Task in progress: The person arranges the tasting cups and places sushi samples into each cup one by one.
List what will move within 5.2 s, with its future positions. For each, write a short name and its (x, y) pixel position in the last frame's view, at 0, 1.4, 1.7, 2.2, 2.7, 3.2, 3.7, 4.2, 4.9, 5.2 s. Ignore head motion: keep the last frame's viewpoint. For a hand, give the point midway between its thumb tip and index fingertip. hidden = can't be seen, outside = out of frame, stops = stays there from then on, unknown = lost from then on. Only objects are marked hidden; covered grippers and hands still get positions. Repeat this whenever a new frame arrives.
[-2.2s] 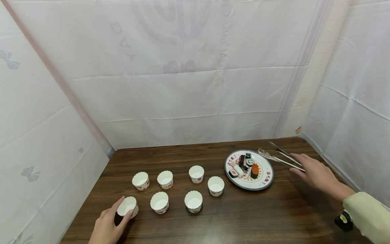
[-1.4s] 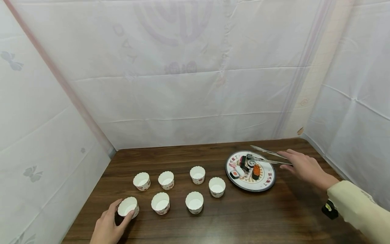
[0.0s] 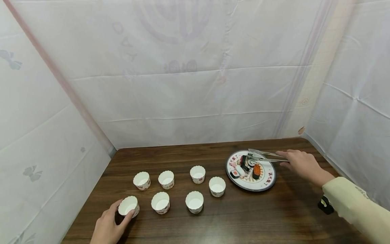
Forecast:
metal serving tongs: (269, 157) (268, 156) (268, 155) (269, 158) (269, 157) (267, 156) (251, 156) (234, 160) (205, 169) (194, 175)
black seaweed-wrapped sushi roll: (250, 155) (250, 156) (250, 156) (250, 156) (250, 155) (248, 153) (232, 154) (214, 160) (185, 171) (174, 180)
right hand: (274, 159) (273, 158) (273, 158) (273, 161) (275, 161) (272, 159) (259, 159) (241, 163) (214, 169) (203, 174)

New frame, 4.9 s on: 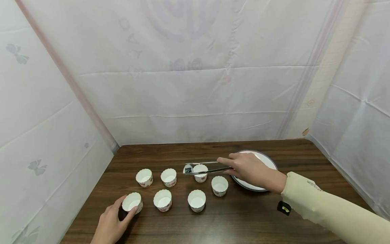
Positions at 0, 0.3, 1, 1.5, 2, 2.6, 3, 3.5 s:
metal serving tongs: (208, 168) (197, 174) (175, 183) (155, 185) (148, 190) (146, 191) (147, 190) (148, 188)
black seaweed-wrapped sushi roll: (188, 169) (177, 178) (155, 189) (137, 193) (133, 197) (132, 198) (131, 203) (131, 203)
right hand: (217, 168) (206, 173) (184, 181) (166, 183) (160, 186) (158, 189) (158, 188) (159, 185)

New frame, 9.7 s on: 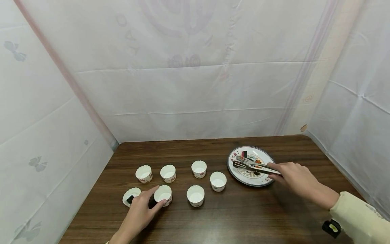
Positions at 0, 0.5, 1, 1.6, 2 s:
metal serving tongs: (257, 167) (251, 164) (236, 163) (217, 167) (204, 172)
sushi roll with orange-pink center: (236, 163) (230, 161) (216, 162) (198, 168) (184, 174)
right hand: (264, 172) (257, 168) (243, 166) (227, 171) (214, 175)

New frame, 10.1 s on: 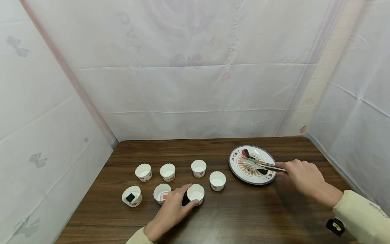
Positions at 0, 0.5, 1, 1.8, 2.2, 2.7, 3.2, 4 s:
metal serving tongs: (266, 166) (263, 161) (251, 164) (221, 179) (212, 184) (211, 184) (212, 179) (229, 169)
pink and white shrimp nigiri: (249, 163) (246, 160) (232, 165) (206, 185) (198, 192) stops
left hand: (190, 193) (191, 193) (191, 193) (191, 193) (191, 193) (191, 193) (191, 193) (187, 185)
right hand: (271, 172) (272, 164) (263, 169) (237, 179) (228, 184) (226, 184) (225, 180) (237, 173)

